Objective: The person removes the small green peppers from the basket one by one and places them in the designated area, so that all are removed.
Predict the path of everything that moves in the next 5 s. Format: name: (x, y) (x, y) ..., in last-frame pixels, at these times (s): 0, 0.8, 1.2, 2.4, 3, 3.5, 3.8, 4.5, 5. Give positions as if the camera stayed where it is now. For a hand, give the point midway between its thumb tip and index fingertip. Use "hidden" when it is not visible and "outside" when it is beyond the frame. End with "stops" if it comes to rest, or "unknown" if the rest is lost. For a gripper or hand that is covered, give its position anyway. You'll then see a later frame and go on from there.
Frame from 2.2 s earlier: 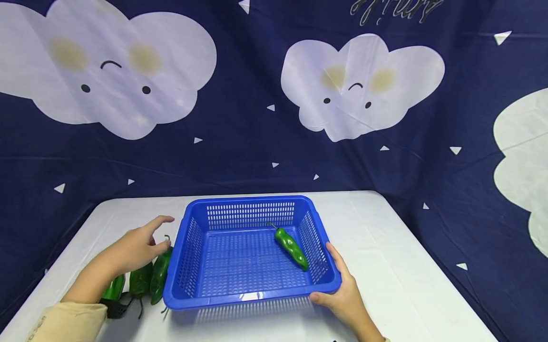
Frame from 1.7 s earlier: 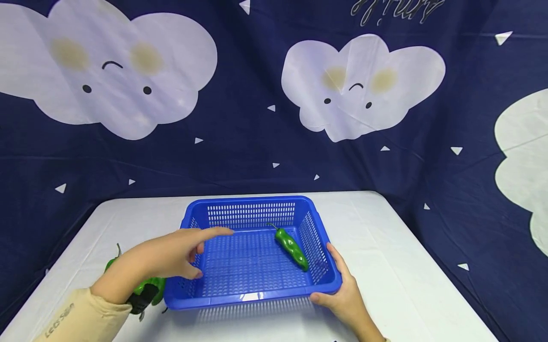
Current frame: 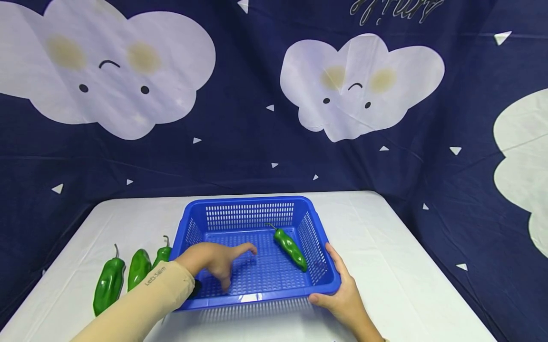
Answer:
left hand: (243, 273) (277, 241) (288, 237) (300, 237) (303, 244) stops

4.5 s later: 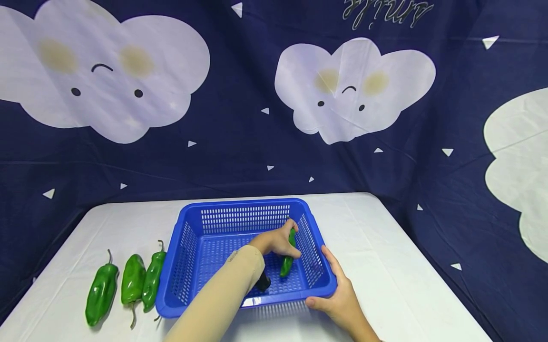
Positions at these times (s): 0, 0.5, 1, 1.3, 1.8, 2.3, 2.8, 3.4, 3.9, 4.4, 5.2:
small green pepper: (289, 256) (288, 254) (287, 254) (287, 254) (288, 254) (287, 254) (287, 254) (287, 254) (287, 254) (286, 249) (228, 238)
left hand: (299, 246) (300, 248) (299, 251) (299, 251) (299, 251) (300, 251) (300, 251) (299, 251) (299, 251) (300, 246) (249, 232)

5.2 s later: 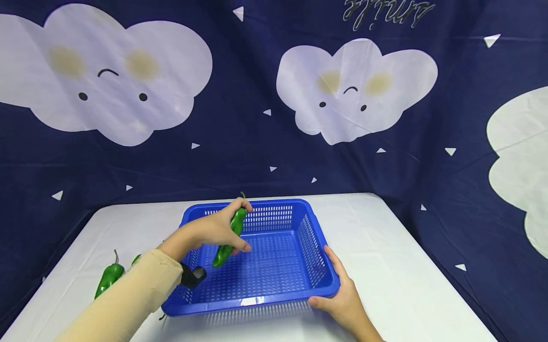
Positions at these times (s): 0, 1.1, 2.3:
small green pepper: (230, 237) (85, 259) (128, 273)
left hand: (251, 232) (116, 234) (147, 254)

